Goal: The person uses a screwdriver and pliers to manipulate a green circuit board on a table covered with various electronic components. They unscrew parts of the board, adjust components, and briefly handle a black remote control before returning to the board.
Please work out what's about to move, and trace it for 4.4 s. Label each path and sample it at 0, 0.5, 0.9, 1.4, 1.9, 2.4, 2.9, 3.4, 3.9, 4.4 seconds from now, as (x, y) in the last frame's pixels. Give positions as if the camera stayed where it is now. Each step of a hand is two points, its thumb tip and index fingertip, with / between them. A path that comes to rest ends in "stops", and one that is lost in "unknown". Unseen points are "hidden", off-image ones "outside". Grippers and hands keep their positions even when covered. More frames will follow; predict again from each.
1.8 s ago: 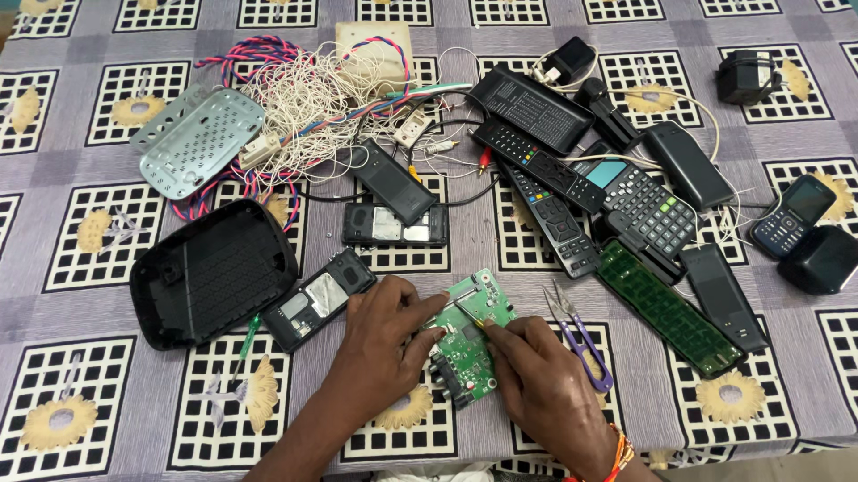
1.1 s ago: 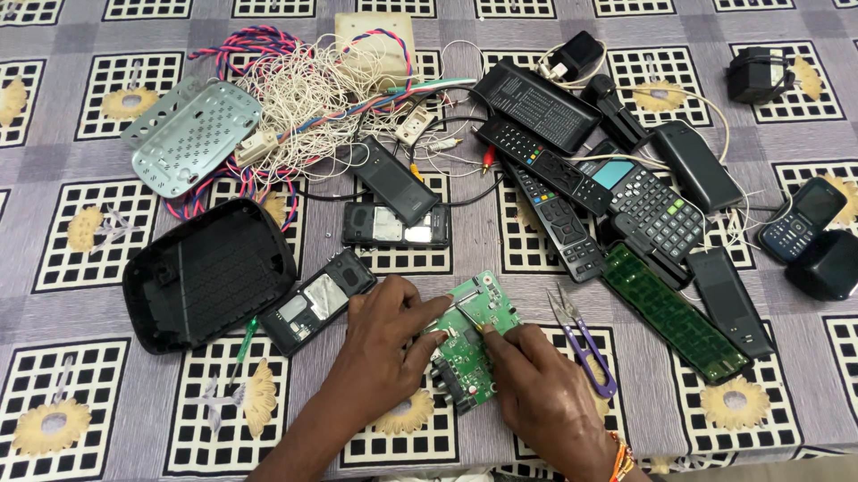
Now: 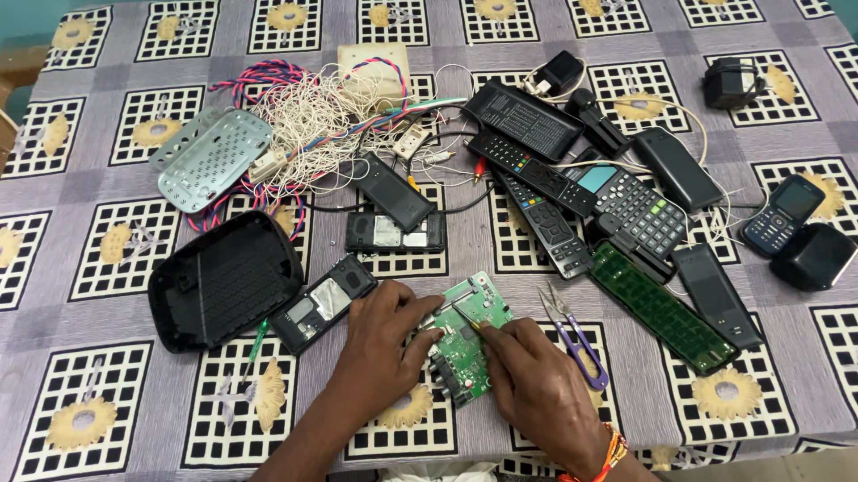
right hand: (490, 357)/(483, 328) (491, 355)/(486, 325) (497, 351)/(491, 320) (497, 351)/(492, 323) (501, 348)/(496, 318) (487, 363)/(479, 331) (485, 360)/(476, 330) (484, 365)/(475, 333) (474, 361)/(469, 339) (503, 352)/(506, 333)

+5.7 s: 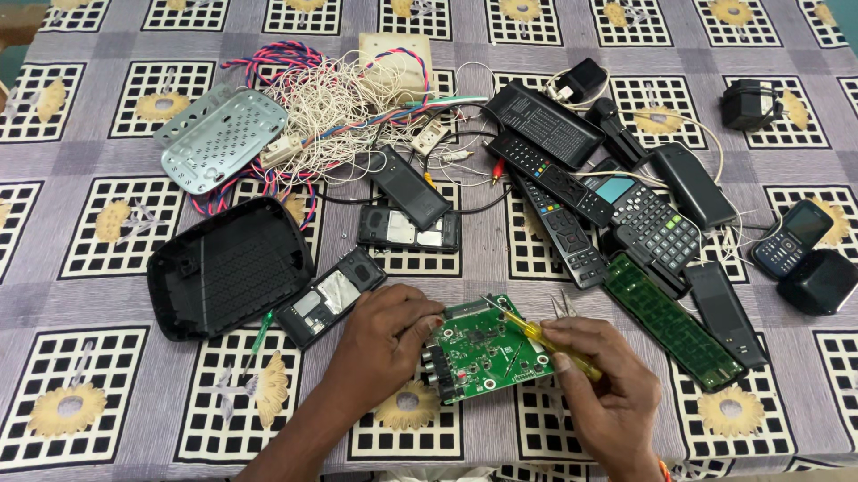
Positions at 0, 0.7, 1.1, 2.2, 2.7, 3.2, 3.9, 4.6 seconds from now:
green circuit board with ports: (483, 348) (489, 348) (479, 352) (479, 358) (483, 356) (485, 321) (440, 265) (448, 263)
yellow screwdriver: (542, 337) (552, 333) (559, 338) (504, 341) (531, 341) (562, 303) (453, 184) (543, 290)
left hand: (434, 320)/(438, 313) (434, 323)/(438, 313) (442, 338)/(444, 302) (456, 352)/(466, 309) (453, 345)/(455, 308) (447, 330)/(436, 282) (408, 292)/(416, 299) (405, 301)/(417, 300)
right hand: (560, 357)/(551, 334) (566, 348)/(560, 326) (566, 348)/(576, 326) (511, 364)/(509, 334) (533, 355)/(531, 329) (540, 318)/(554, 300) (456, 209)/(442, 175) (529, 299)/(519, 297)

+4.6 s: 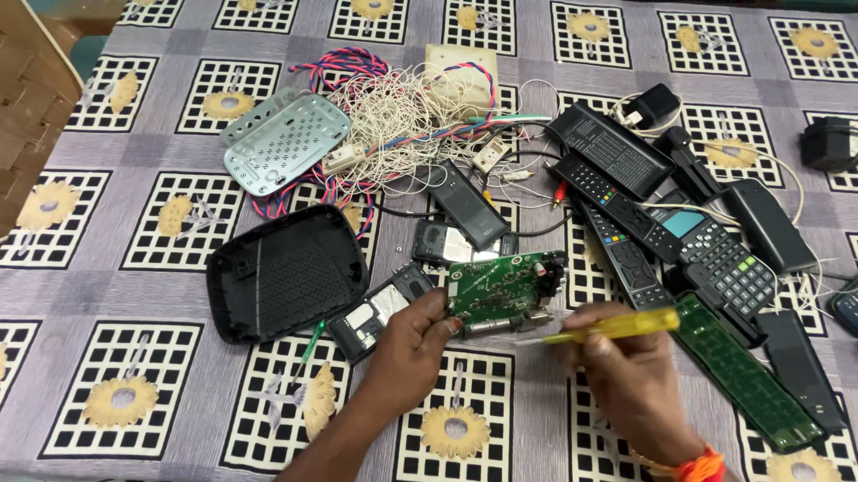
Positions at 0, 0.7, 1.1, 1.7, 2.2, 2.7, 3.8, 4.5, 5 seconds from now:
yellow screwdriver: (603, 329) (554, 352) (550, 346) (550, 343) (550, 347) (550, 351) stops
left hand: (455, 325)/(468, 325) (456, 321)/(460, 327) (454, 319)/(457, 325) (455, 318)/(457, 322) (455, 318)/(456, 326) (454, 317)/(455, 327) (455, 319)/(449, 332) (451, 321)/(456, 327) (451, 322)/(457, 331)
right hand: (587, 337)/(576, 334) (515, 344)/(512, 327) (514, 342)/(512, 330) (515, 341)/(513, 329) (517, 343)/(513, 332) (517, 345)/(511, 338) (516, 350)/(512, 341) stops

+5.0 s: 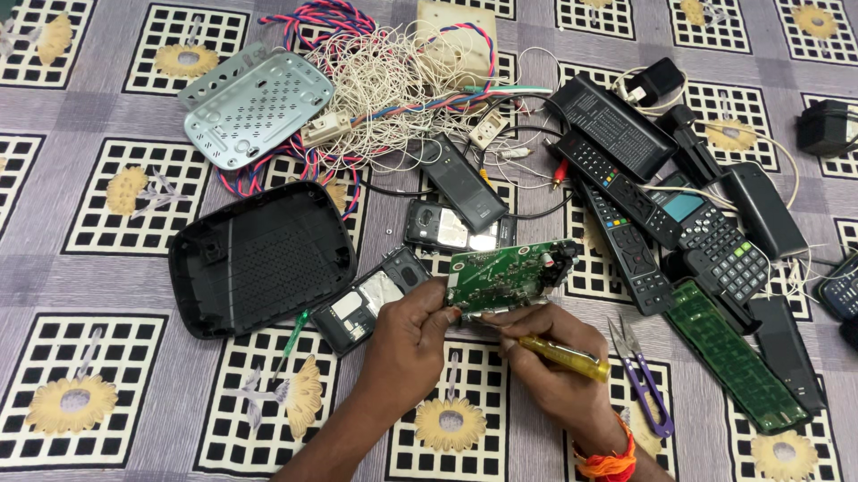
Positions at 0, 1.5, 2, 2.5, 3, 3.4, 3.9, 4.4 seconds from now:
green circuit board with ports: (507, 278) (510, 287) (509, 284) (498, 278) (548, 272) (567, 271) (560, 265) (558, 270)
yellow screwdriver: (550, 351) (552, 364) (561, 348) (593, 272) (611, 240) (619, 249) (584, 252) (593, 255)
left hand: (447, 314)/(454, 324) (441, 319)/(465, 315) (440, 317)/(471, 305) (436, 308)/(456, 285) (488, 281)/(506, 255) (519, 260)/(550, 230) (512, 259)/(539, 216) (513, 260)/(541, 227)
right hand: (510, 343)/(511, 335) (512, 348)/(513, 342) (521, 335)/(521, 326) (583, 289)/(558, 263) (594, 241)/(651, 170) (620, 255)/(646, 215) (591, 252)/(603, 227) (577, 256)/(616, 223)

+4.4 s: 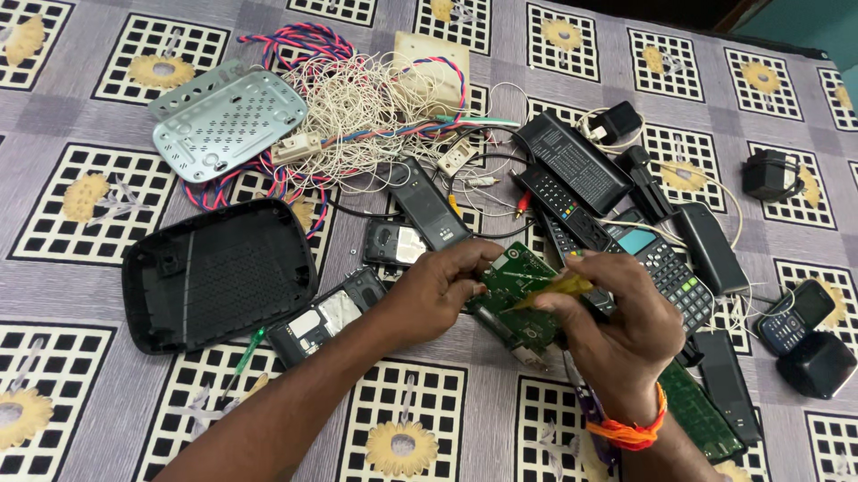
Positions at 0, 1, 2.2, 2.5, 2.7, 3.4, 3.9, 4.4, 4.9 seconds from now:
yellow screwdriver: (550, 292) (531, 297) (537, 291) (538, 292) (538, 292) (539, 292) (540, 291) (542, 290) (602, 282)
right hand: (535, 292)/(572, 262) (520, 294)/(551, 274) (544, 277)/(568, 258) (540, 279)/(566, 260) (540, 279)/(564, 260) (543, 275)/(566, 258) (545, 275)/(568, 263) (545, 280)/(566, 268) (636, 259)/(649, 245)

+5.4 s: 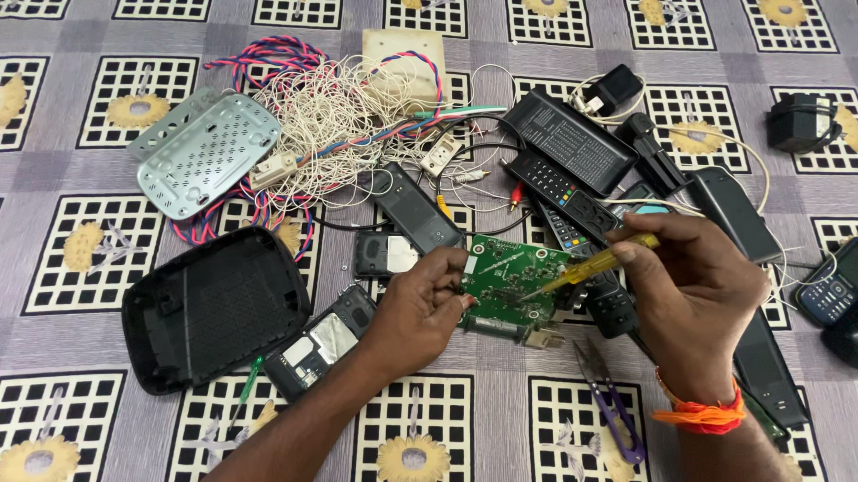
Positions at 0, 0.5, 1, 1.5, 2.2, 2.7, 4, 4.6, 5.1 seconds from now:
green circuit board with ports: (513, 289) (509, 285) (510, 288) (515, 288) (511, 292) (512, 292) (509, 292) (506, 307) (509, 338)
yellow screwdriver: (593, 266) (577, 276) (564, 282) (537, 296) (530, 284) (527, 285) (527, 284) (643, 247) (567, 262)
left hand: (465, 300)/(477, 273) (465, 299)/(477, 267) (467, 299)/(479, 264) (465, 299)/(478, 263) (467, 302)/(482, 265) (468, 303)/(483, 267) (467, 302)/(484, 268) (444, 303)/(471, 285) (437, 319)/(471, 314)
right hand: (621, 240)/(634, 217) (600, 256)/(613, 235) (563, 283)/(587, 247) (530, 300)/(558, 264) (532, 278)/(554, 236) (532, 276)/(550, 234) (531, 276)/(549, 234) (691, 216)/(696, 181) (585, 269)/(595, 264)

